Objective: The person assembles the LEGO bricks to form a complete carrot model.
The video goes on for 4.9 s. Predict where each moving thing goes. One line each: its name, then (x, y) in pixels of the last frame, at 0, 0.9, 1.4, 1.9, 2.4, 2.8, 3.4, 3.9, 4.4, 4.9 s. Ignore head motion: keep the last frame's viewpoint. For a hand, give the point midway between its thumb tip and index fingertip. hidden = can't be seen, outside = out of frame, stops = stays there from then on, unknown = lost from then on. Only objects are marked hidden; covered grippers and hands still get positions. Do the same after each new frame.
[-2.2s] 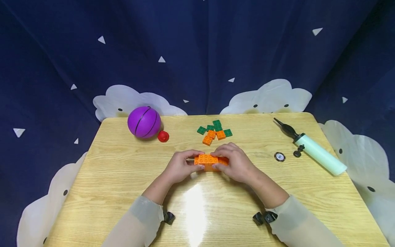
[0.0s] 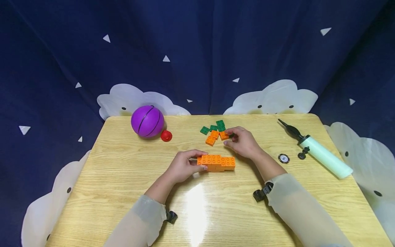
orange square LEGO brick: (224, 135) (224, 136) (226, 140) (226, 144) (227, 147) (228, 150) (227, 158) stops
right hand: (227, 137) (225, 137) (227, 141) (227, 144) (228, 147) (228, 151) (227, 158) (226, 160) stops

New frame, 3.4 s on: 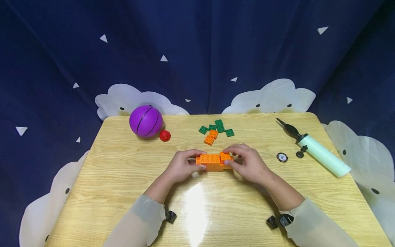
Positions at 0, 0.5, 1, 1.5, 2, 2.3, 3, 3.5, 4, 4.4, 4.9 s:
orange square LEGO brick: (214, 134) (214, 134) (214, 134) (214, 134) (214, 134) (214, 134) (214, 134) (214, 134) (213, 135) (217, 138) (220, 140)
right hand: (225, 157) (225, 160) (225, 161) (225, 161) (226, 157) (226, 148) (220, 140) (217, 138) (216, 138) (219, 142) (222, 142)

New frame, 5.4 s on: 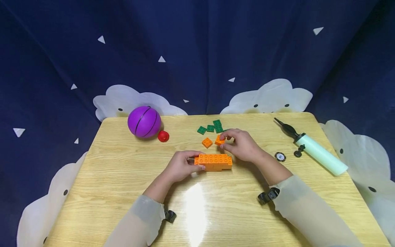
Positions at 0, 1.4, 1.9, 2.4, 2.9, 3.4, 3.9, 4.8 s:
orange square LEGO brick: (220, 140) (218, 157) stops
left hand: (207, 162) (207, 162) (207, 162) (206, 162) (207, 161) (207, 162) (204, 162) (195, 151)
right hand: (222, 143) (219, 157) (219, 158) (218, 158) (223, 159) (228, 163) stops

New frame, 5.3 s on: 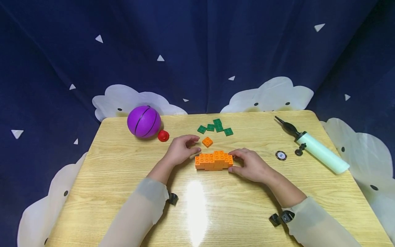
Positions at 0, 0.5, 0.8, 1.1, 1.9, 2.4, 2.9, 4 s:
orange square LEGO brick: (207, 142) (207, 142) (207, 142) (207, 142) (196, 144) (192, 145) (196, 148) (209, 156)
left hand: (201, 144) (208, 142) (210, 142) (209, 143) (197, 144) (193, 146) (196, 149) (209, 157)

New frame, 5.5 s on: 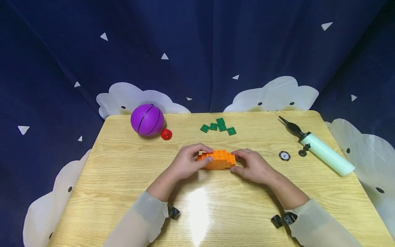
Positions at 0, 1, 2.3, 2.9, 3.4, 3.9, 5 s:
green square LEGO brick: (231, 131) (231, 131) (231, 131) (231, 131) (231, 133) (231, 135) (231, 143)
left hand: (214, 156) (204, 162) stops
right hand: (232, 161) (232, 162) (234, 142) (233, 132) (232, 132) (232, 134) (232, 143)

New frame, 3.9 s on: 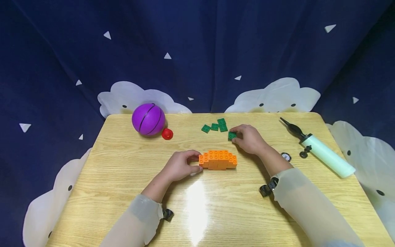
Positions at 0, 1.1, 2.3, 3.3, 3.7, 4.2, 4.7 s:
green square LEGO brick: (232, 136) (232, 143) (229, 153) stops
right hand: (233, 135) (234, 143) (229, 154) (232, 147) (232, 141) (229, 136) (228, 132)

